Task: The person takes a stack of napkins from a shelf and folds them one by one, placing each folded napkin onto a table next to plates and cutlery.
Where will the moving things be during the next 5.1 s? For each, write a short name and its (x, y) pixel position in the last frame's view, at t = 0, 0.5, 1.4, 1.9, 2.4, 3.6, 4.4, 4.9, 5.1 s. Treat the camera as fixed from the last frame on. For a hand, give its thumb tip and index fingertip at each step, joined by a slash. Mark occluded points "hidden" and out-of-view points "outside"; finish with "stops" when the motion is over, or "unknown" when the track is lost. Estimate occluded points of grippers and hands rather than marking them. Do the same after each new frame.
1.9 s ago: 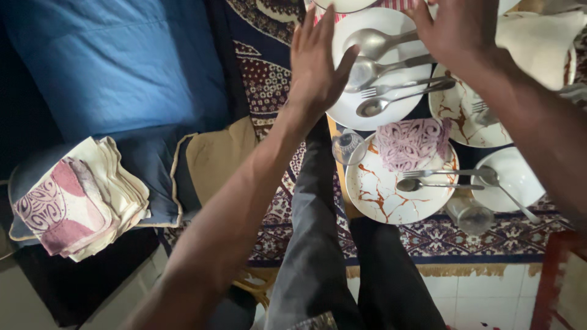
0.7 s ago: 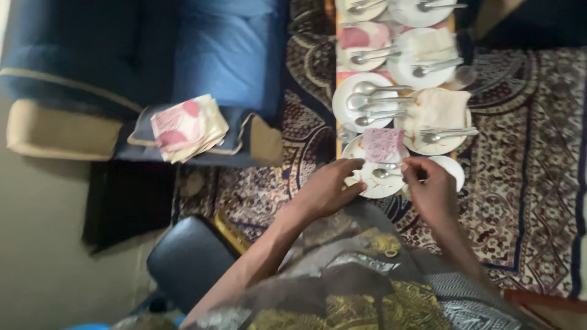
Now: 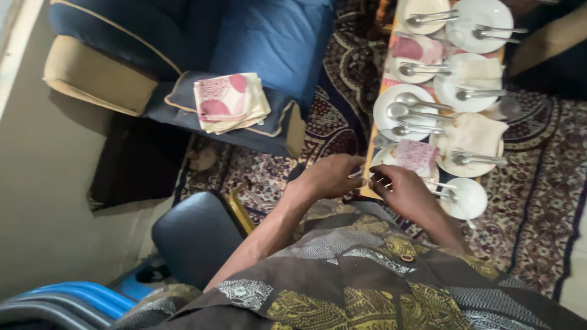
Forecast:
pink and white patterned napkin: (222, 97) (222, 97) (219, 95) (223, 89) (271, 93) (289, 110) (289, 95) (281, 92) (280, 78)
left hand: (365, 182)/(362, 159) (228, 113)/(229, 111) (200, 98)/(193, 101) (213, 90)/(215, 92) (226, 89)/(239, 85) (229, 73)/(256, 77) (235, 72)/(256, 71) (248, 79)/(274, 78) (259, 79)/(282, 81)
right hand: (370, 183)/(372, 171) (270, 142)/(276, 132) (260, 148)/(268, 137) (258, 147)/(266, 136) (271, 98)/(283, 107) (319, 69)/(287, 63) (298, 87)/(301, 67) (271, 93)/(281, 63) (255, 100)/(266, 62)

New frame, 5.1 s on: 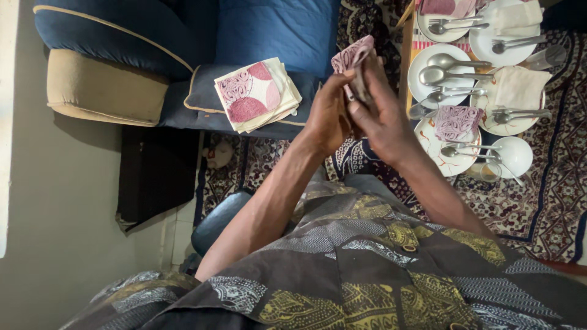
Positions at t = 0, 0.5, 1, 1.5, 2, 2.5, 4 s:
pink and white patterned napkin: (356, 68) (353, 93) (354, 98) (368, 102) (370, 103) (370, 90) (392, 86)
left hand: (348, 76)/(369, 73) (337, 72)/(355, 69) (339, 68)/(345, 62) (334, 89)/(340, 82) (345, 60)/(338, 90) (335, 49)/(332, 71) (338, 82)/(369, 73)
right hand: (354, 104)/(364, 56) (380, 86)/(383, 70) (365, 94)/(376, 108) (395, 86)/(396, 92) (404, 67)/(404, 97) (410, 52)/(412, 89) (328, 119)/(353, 52)

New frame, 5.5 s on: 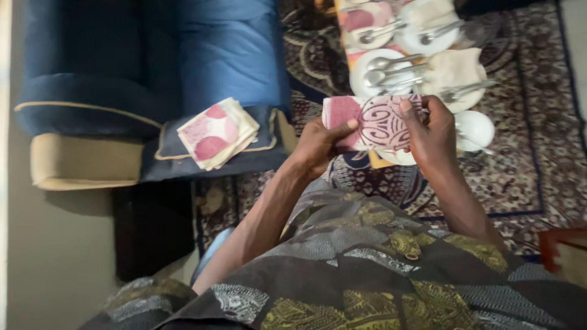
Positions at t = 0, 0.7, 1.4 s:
pink and white patterned napkin: (376, 122) (571, 155) outside
left hand: (355, 124)/(358, 120) (551, 134)/(548, 140) outside
right hand: (401, 106)/(406, 111) outside outside

